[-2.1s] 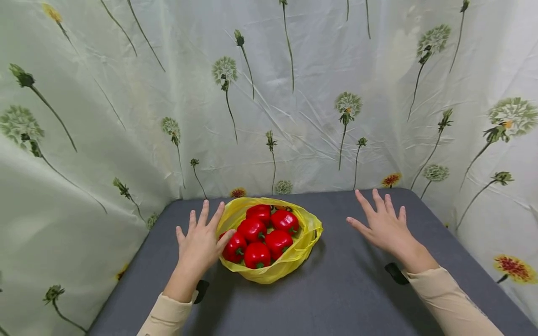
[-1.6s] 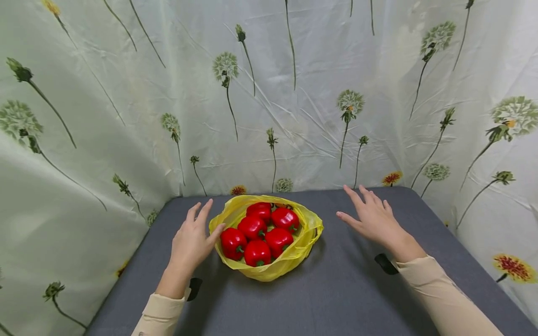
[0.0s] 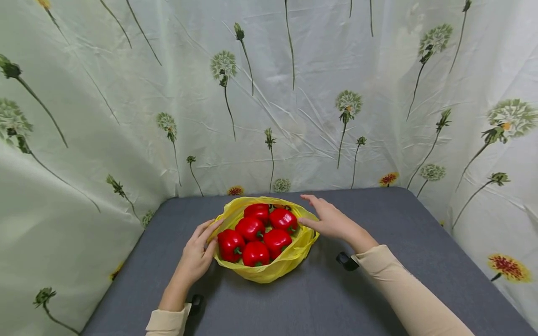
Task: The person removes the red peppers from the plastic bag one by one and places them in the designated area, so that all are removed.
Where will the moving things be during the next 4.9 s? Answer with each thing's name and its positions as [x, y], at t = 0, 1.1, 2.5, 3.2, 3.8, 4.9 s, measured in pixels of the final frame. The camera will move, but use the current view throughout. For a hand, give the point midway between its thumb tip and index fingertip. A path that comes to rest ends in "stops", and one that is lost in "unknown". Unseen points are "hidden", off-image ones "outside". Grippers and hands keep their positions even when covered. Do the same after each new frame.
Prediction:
red bell pepper: [282, 219] [282, 219] [281, 218] [281, 217] [289, 211] [342, 206]
right hand: [298, 209] [286, 214] [280, 217] [280, 221] [288, 206] [343, 203]

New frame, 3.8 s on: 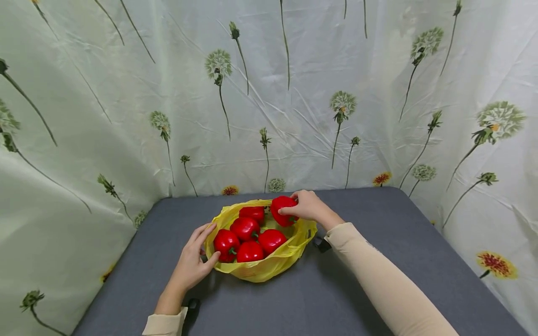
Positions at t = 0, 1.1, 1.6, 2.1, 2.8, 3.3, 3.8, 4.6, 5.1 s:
red bell pepper: [284, 211] [336, 205] [344, 214] [343, 214] [347, 213] stops
right hand: [284, 206] [338, 202] [347, 212] [344, 211] [347, 210] [348, 212] [350, 215] [354, 195] [342, 190]

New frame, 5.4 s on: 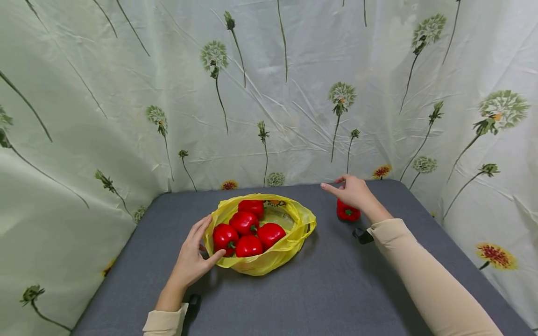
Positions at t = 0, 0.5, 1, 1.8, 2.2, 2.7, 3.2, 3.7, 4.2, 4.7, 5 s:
right hand: [327, 186] [306, 191] [283, 202] [268, 218] [271, 224] [268, 228] [268, 230] [268, 227] stops

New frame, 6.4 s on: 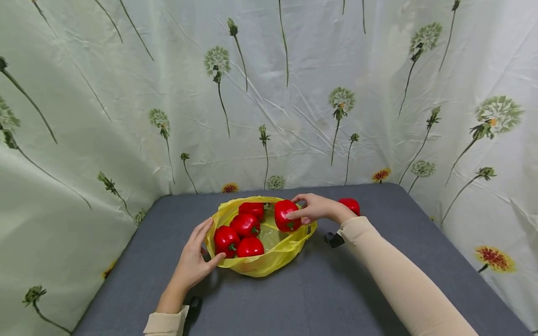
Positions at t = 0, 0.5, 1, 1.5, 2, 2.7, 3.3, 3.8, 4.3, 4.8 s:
red bell pepper: [288, 216] [301, 209] [314, 202] [327, 195] [336, 193] [355, 193] [374, 200] [376, 207] [374, 210] [372, 212]
right hand: [287, 212] [300, 205] [316, 197] [329, 190] [339, 187] [357, 187] [381, 193] [384, 201] [383, 204] [381, 206]

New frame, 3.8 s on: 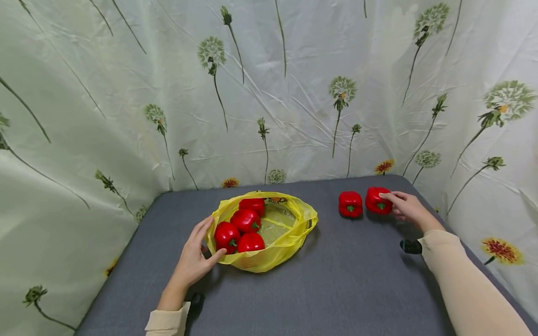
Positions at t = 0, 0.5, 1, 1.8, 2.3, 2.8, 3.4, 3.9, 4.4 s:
right hand: [387, 194] [386, 198] [383, 200] [384, 200] [382, 199] [381, 198] [381, 189] [371, 176] [346, 175]

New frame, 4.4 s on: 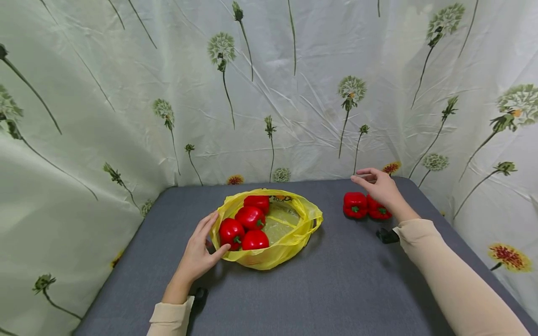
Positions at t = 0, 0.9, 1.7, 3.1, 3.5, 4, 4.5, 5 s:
right hand: [353, 175] [309, 193] [274, 207] [253, 237] [254, 239] [256, 237] [259, 238] [258, 242]

